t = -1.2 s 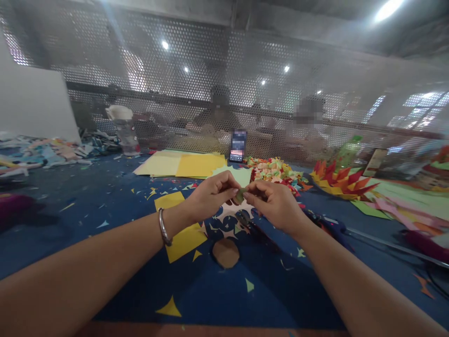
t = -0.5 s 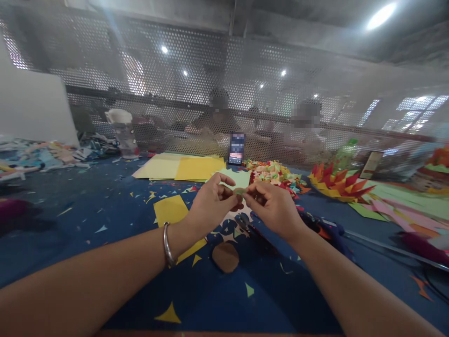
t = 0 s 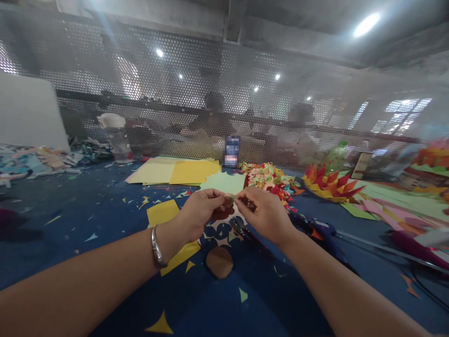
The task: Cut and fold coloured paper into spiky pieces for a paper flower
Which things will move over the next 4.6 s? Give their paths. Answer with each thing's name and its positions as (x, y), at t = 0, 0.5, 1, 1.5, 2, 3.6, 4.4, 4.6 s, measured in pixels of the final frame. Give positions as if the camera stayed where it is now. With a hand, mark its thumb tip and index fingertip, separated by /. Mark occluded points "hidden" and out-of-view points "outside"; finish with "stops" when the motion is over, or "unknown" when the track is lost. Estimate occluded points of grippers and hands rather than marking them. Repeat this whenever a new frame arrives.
small light green paper piece: (230, 199) (231, 200) (227, 198) (231, 196) (233, 199) (235, 206) (238, 211) (239, 213)
blue hot glue gun: (321, 230) (321, 230) (321, 230) (321, 230) (321, 230) (321, 230) (342, 229) (338, 227)
left hand: (235, 197)/(230, 200) (232, 199)/(228, 198) (229, 200)/(226, 196) (230, 198)/(226, 196) (231, 199)/(234, 197) (232, 207)/(232, 205) (234, 211)/(234, 208) (236, 212)/(234, 209)

